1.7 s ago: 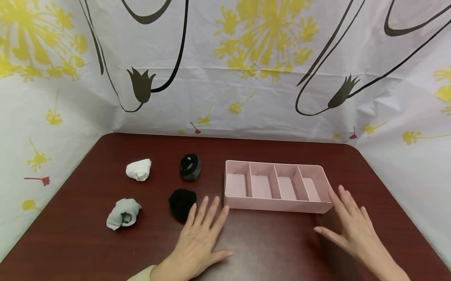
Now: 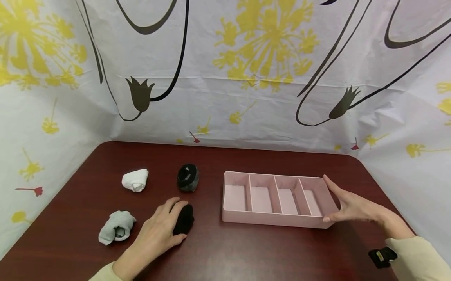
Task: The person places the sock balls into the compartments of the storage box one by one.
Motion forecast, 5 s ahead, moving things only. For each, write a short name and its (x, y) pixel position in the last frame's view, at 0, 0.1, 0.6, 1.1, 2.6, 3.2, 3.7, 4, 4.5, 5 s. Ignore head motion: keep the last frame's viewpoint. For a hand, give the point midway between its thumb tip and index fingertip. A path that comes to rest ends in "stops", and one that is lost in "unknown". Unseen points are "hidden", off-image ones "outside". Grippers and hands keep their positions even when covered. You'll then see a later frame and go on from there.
black sock ball: (182, 219) (182, 219) (202, 194) (231, 183) (239, 197) (239, 198) (235, 195) stops
left hand: (191, 219) (191, 219) (211, 194) (237, 184) (243, 198) (246, 198) (224, 195) (190, 204) (144, 216) (138, 221)

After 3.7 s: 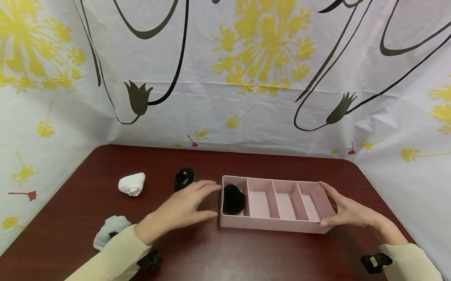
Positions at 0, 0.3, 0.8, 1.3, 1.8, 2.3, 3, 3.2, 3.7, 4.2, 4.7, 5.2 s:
light gray sock ball: (112, 231) (112, 231) (112, 231) (116, 230) (116, 231) (124, 228) (179, 203) (189, 200) (224, 188) (259, 191) (268, 199) (269, 203)
left hand: (222, 200) (188, 208) (141, 221) (134, 226) (133, 231) (141, 226) (191, 203) (201, 200) (234, 189) (269, 192) (277, 201) (276, 205)

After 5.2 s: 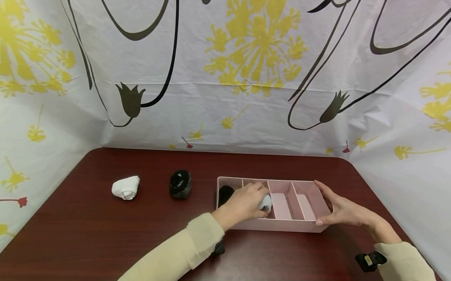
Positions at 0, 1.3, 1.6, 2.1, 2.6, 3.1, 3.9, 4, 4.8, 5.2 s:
light gray sock ball: (264, 203) (262, 209) (261, 207) (254, 205) stops
black and gray sock ball: (180, 184) (180, 184) (180, 184) (180, 184) (180, 184) (180, 184) (181, 184) (181, 184) (190, 177) (211, 171)
left hand: (271, 205) (268, 209) (271, 206) (255, 192) (217, 184) (200, 181) (191, 183) (191, 183) (202, 176) (224, 171)

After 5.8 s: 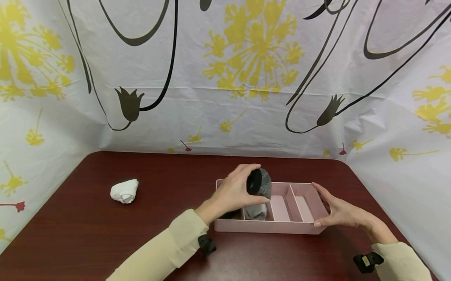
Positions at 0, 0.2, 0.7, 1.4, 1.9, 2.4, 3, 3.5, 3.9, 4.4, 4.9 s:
black and gray sock ball: (259, 183) (272, 186) (285, 193) (287, 202) (286, 206) (287, 210) (286, 210) (279, 206) stops
left hand: (269, 182) (281, 185) (294, 193) (296, 201) (293, 206) (290, 210) (290, 208) (291, 201) (260, 194) (215, 187) (178, 182)

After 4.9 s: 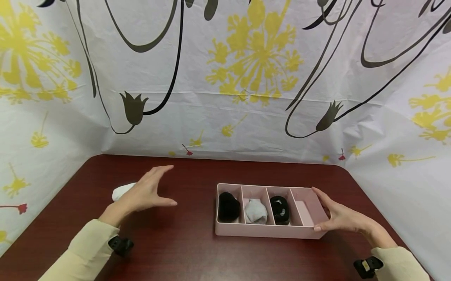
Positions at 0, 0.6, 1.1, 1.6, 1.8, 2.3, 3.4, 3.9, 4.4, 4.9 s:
white sock ball: (123, 191) (123, 191) (123, 191) (133, 191) (132, 191) (133, 191) (218, 178) (263, 185) (302, 190) (316, 196)
left hand: (179, 184) (160, 188) (154, 189) (144, 189) (141, 190) (142, 189) (221, 174) (268, 182) (309, 188) (322, 194)

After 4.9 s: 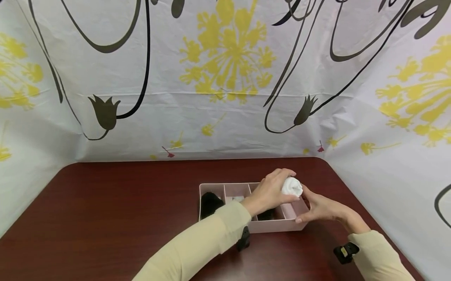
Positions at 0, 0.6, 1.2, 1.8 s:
white sock ball: (291, 188) (292, 195) (295, 203) (296, 207)
left hand: (301, 187) (301, 196) (302, 202) (299, 206)

